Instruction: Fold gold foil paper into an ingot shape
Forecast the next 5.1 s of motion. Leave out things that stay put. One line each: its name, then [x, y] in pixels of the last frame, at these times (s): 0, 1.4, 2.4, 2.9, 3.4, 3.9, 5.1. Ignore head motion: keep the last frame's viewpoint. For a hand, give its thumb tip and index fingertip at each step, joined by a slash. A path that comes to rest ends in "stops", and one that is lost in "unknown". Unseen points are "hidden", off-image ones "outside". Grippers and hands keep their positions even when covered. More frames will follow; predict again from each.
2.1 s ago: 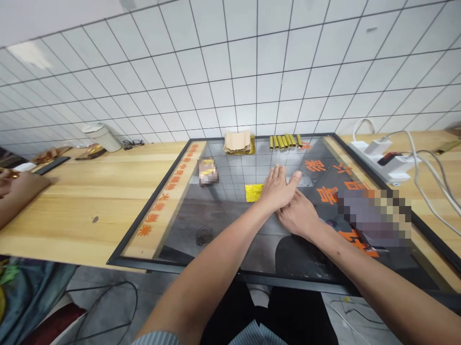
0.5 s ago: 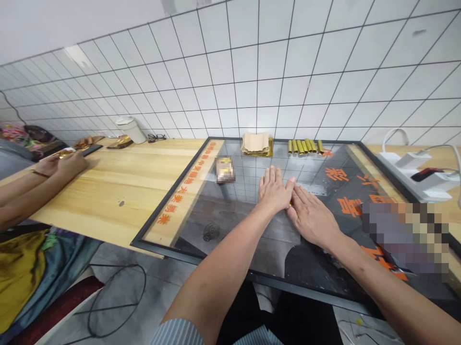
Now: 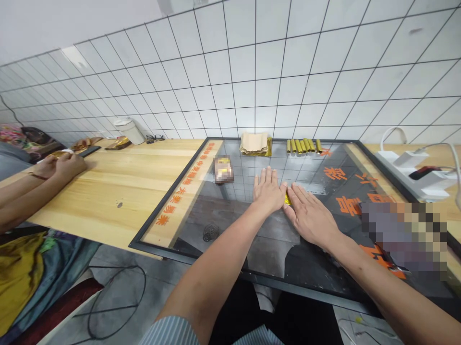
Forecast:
gold foil paper sheet: [287, 199] [274, 195] [276, 194] [298, 194] [276, 195] [276, 195] [282, 198]
left hand: [285, 182]/[276, 170] [261, 181]/[260, 170] [271, 215]/[275, 198] [270, 215]/[274, 197] [270, 215]/[273, 197] [270, 214]/[274, 196] [268, 193]/[272, 191]
right hand: [285, 206]/[287, 189] [283, 204]/[288, 188] [278, 192]/[289, 176] [265, 194]/[272, 182] [279, 198]/[283, 184] [278, 200]/[282, 184] [300, 188]/[293, 177]

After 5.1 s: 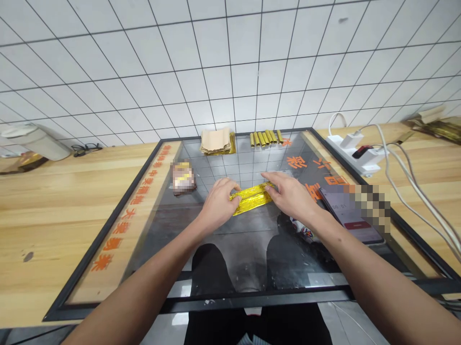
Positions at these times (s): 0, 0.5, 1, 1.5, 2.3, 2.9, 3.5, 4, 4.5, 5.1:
gold foil paper sheet: [251, 198] [248, 200] [270, 184] [267, 191] [254, 202] [252, 204] [249, 195] [244, 192] stops
left hand: [237, 197]/[241, 193] [236, 194]/[239, 183] [256, 215]/[255, 189] [250, 216]/[253, 193] [245, 201]/[247, 202] [244, 207]/[258, 199] [243, 201]/[250, 192] [239, 198]/[246, 189] stops
right hand: [267, 186]/[259, 174] [260, 189]/[252, 180] [243, 204]/[239, 182] [234, 214]/[236, 187] [271, 184]/[265, 170] [267, 185]/[258, 171] [265, 186]/[255, 179] [263, 202]/[251, 204] [258, 204]/[253, 208] [257, 205]/[246, 203]

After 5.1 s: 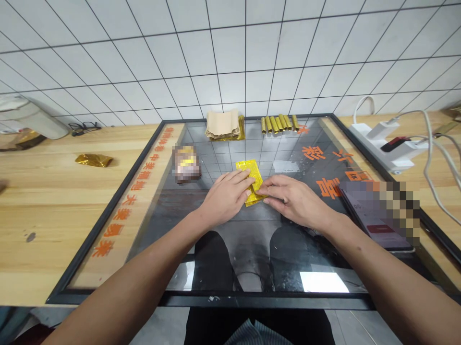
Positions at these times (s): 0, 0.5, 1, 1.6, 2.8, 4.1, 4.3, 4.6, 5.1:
left hand: [247, 190]/[255, 182] [247, 190]/[257, 180] [251, 210]/[249, 202] [251, 205]/[247, 202] [248, 198]/[252, 197] [248, 195]/[248, 200] [248, 193]/[244, 201] [248, 192]/[242, 202] [246, 191]/[240, 201]
right hand: [267, 199]/[255, 195] [264, 199]/[254, 197] [264, 196]/[255, 197] [264, 195]/[255, 198] [261, 196]/[254, 195] [258, 191]/[253, 192] stops

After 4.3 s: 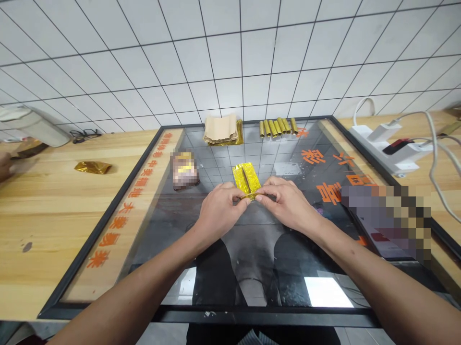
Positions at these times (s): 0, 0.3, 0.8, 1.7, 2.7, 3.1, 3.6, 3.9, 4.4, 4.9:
left hand: [247, 199]/[243, 208] [246, 198]/[241, 209] [245, 197]/[239, 208] [244, 195]/[238, 206] [241, 189]/[253, 185] [243, 189]/[254, 188] [247, 188]/[256, 189] [246, 187]/[249, 192] [248, 188]/[255, 192] [244, 186]/[254, 194]
right hand: [257, 196]/[252, 198] [256, 195]/[254, 199] [256, 193]/[257, 197] [255, 193]/[260, 199] stops

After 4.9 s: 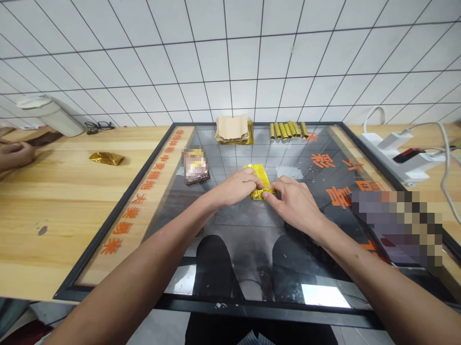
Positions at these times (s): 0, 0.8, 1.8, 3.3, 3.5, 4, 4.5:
left hand: [254, 184]/[263, 194] [263, 193]/[262, 194] [258, 193]/[263, 192] [252, 183]/[260, 187] [248, 187]/[258, 190] [253, 190]/[260, 194] [253, 189]/[256, 195]
right hand: [266, 192]/[271, 199] [265, 192]/[271, 198] [274, 188]/[276, 191] [278, 196]/[263, 196] [278, 196]/[263, 195] [281, 195]/[261, 194] [281, 194]/[260, 192]

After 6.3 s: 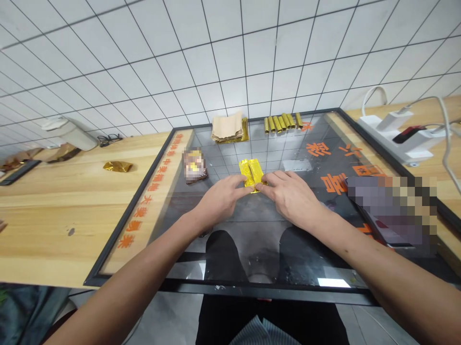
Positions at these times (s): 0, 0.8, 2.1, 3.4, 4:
left hand: [235, 193]/[256, 190] [230, 204]/[250, 194] [240, 197]/[257, 195] [245, 201]/[254, 202] [245, 201]/[254, 202]
right hand: [269, 190]/[259, 189] [269, 190]/[259, 189] [273, 189]/[257, 186] [278, 190]/[260, 188] [277, 193]/[265, 193]

